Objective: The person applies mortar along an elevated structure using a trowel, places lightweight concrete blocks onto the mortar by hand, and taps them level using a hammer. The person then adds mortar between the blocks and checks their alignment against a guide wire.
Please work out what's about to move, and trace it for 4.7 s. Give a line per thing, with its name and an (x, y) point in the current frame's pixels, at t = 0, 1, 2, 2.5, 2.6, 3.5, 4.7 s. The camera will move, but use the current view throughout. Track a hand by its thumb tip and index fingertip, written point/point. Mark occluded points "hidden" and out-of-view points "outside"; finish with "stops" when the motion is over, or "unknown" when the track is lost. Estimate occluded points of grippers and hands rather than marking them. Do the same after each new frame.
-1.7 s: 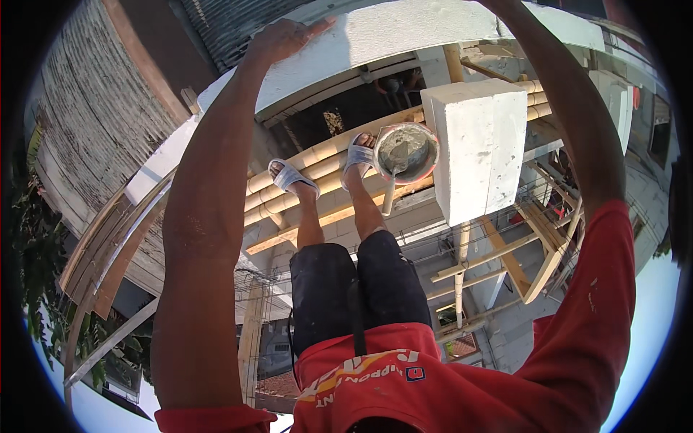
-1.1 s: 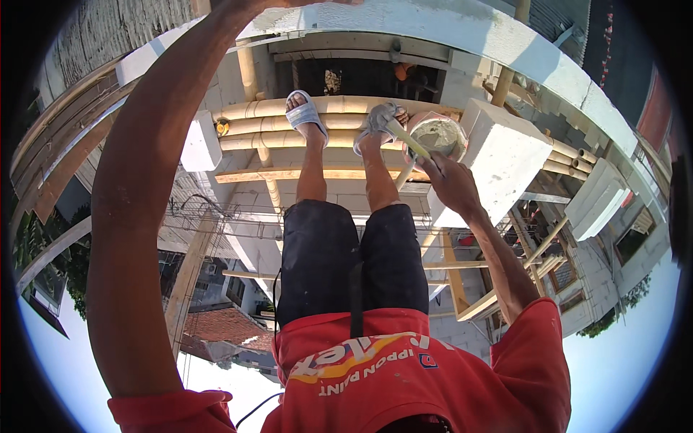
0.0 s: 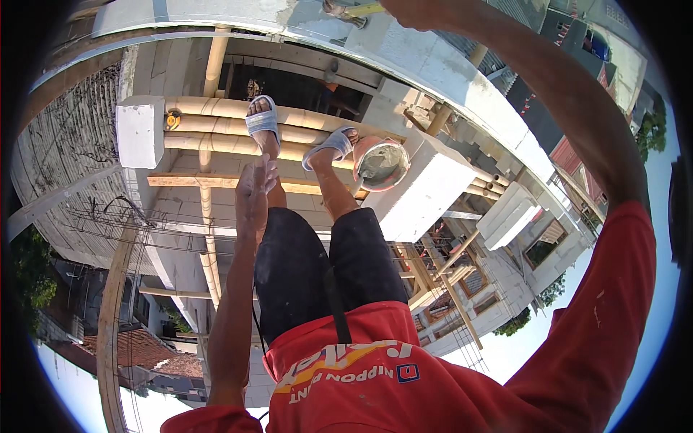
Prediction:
claw hammer with yellow handle: (363, 10) (460, 89) (455, 99) (469, 118) (474, 136) (520, 155) (452, 203)
left hand: (256, 160)/(267, 159) (394, 27)/(358, 25) (397, 18)/(362, 26) (397, 17)/(371, 12) (392, 17)/(363, 10) (413, 33)/(375, 3) (403, 6)/outside
right hand: (394, 3)/outside (444, 125)/(454, 120) (433, 125)/(439, 123) (432, 139)/(428, 137) (414, 152)/(422, 147) (465, 150)/(471, 148) (426, 203)/(418, 205)

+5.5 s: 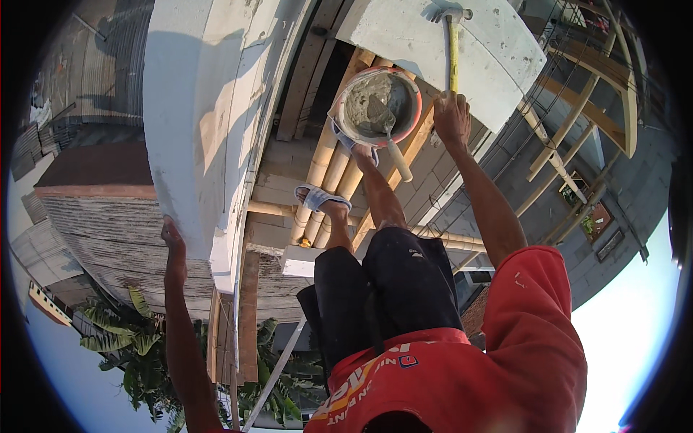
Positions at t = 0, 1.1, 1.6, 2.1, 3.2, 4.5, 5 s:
mortar trowel with wooden handle: (388, 134) (399, 130) (424, 161) (412, 154) (274, 25) (150, 18) (163, 93)
left hand: (167, 219)/(174, 217) (163, 218)/(162, 211) (161, 222)/(159, 206) (164, 211)/(170, 203) (168, 207)/(170, 209) (191, 181)/(180, 191) (190, 185)/(179, 197)
right hand: (435, 99)/(446, 92) (421, 170)/(429, 152) (453, 196)/(450, 179) (421, 181)/(423, 192) (266, 49)/(264, 71) outside (236, 139)/(219, 96)

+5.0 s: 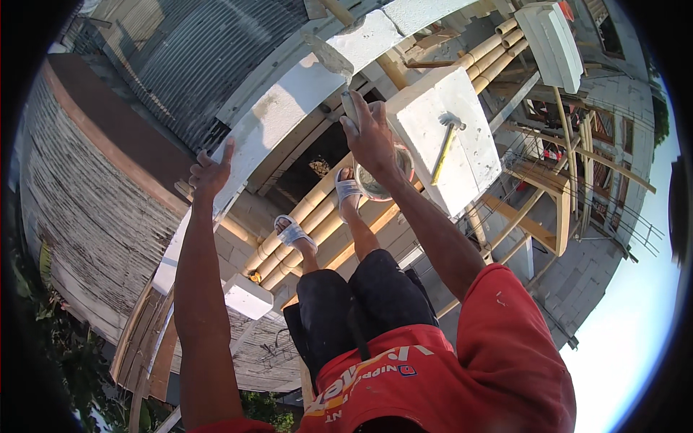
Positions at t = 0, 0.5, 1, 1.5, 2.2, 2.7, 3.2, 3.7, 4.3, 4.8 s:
mortar trowel with wooden handle: (335, 62) (402, 38) (384, 47) (383, 38) (385, 160) (371, 199) (272, 228) (242, 220) (210, 212) (234, 214)
left hand: (233, 144)/(197, 154) (234, 145)/(200, 149) (227, 146)/(195, 155) (225, 150)/(196, 151) (228, 148)/(195, 157) (236, 146)/(203, 154) (248, 129)/(209, 137) (243, 129)/(216, 126) (242, 140)/(215, 130) (240, 144)/(212, 133)
right hand: (343, 121)/(354, 92) (392, 86)/(410, 72) (383, 73)/(366, 83) (373, 66)/(358, 76) (387, 202)/(384, 212) (385, 228)/(393, 230) (309, 263)/(316, 259) (286, 254)/(285, 257) (210, 242)/(217, 228) (230, 227)/(238, 216)

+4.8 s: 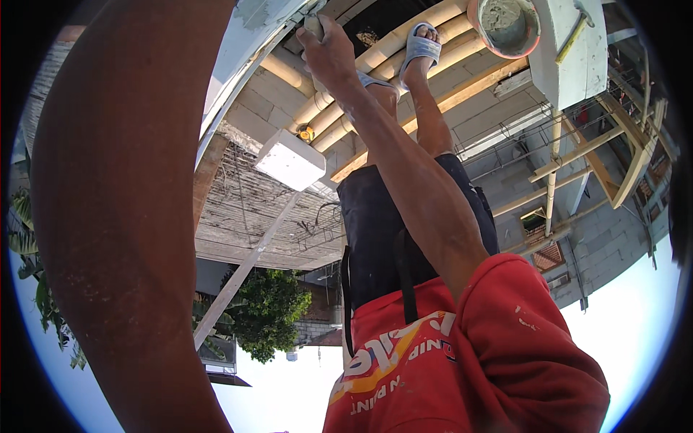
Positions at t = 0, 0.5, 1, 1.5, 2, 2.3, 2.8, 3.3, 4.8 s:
mortar trowel with wooden handle: (306, 15) (307, 8) outside (438, 41) (520, 41) (509, 36) (521, 60) (475, 54) (426, 38)
left hand: outside outside outside outside outside outside outside outside (378, 183)/(356, 174)
right hand: (299, 33)/(312, 21) (314, 57)/(326, 37) (325, 45)/(342, 25) (428, 85)/(439, 76) (517, 60)/(519, 65) (500, 45)/(504, 52) (510, 87)/(502, 84) (488, 92)/(476, 89) (426, 79)/(432, 63)

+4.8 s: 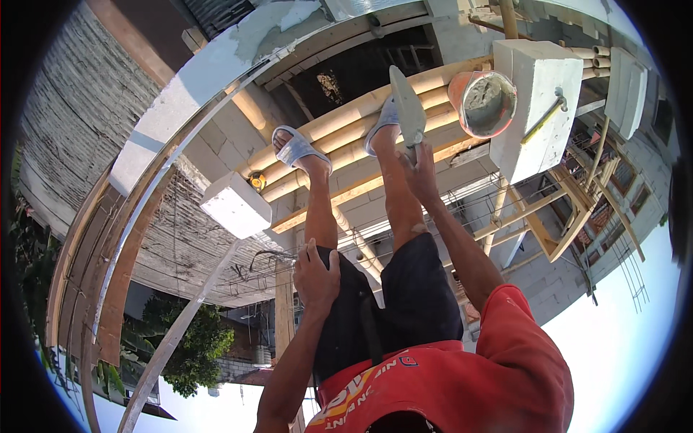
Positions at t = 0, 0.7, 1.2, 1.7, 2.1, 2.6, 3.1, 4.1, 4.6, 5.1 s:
mortar trowel with wooden handle: (409, 111) (486, 114) (478, 117) (281, 78) (252, 117) (201, 106) (358, 116) (486, 125) (399, 112) (161, 119)
right hand: (399, 154)/(409, 138) (478, 133)/(475, 140) (470, 154)/(457, 148) (316, 126)/(311, 115) (282, 140)/(278, 122) (240, 125)/(231, 110) (382, 155)/(388, 137) (487, 152)/(478, 153) (427, 170)/(411, 161) (206, 141)/(202, 116)

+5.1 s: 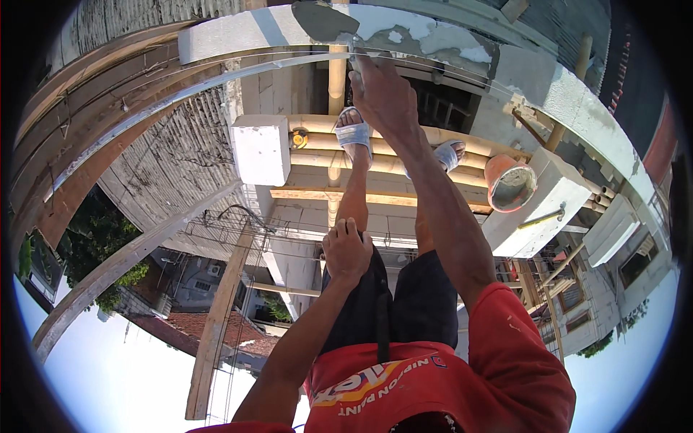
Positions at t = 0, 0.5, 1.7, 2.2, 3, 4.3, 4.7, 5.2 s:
mortar trowel with wooden handle: (328, 24) (409, 23) (518, 197) (507, 196) (474, 107) (319, 13) (329, 58) (507, 208)
right hand: (356, 77)/(363, 55) (415, 81)/(428, 58) (504, 213)/(507, 217) (494, 214)/(486, 215) (476, 162)/(474, 145) (333, 62)/(340, 41) (365, 124)/(369, 93) (489, 225)/(493, 226)

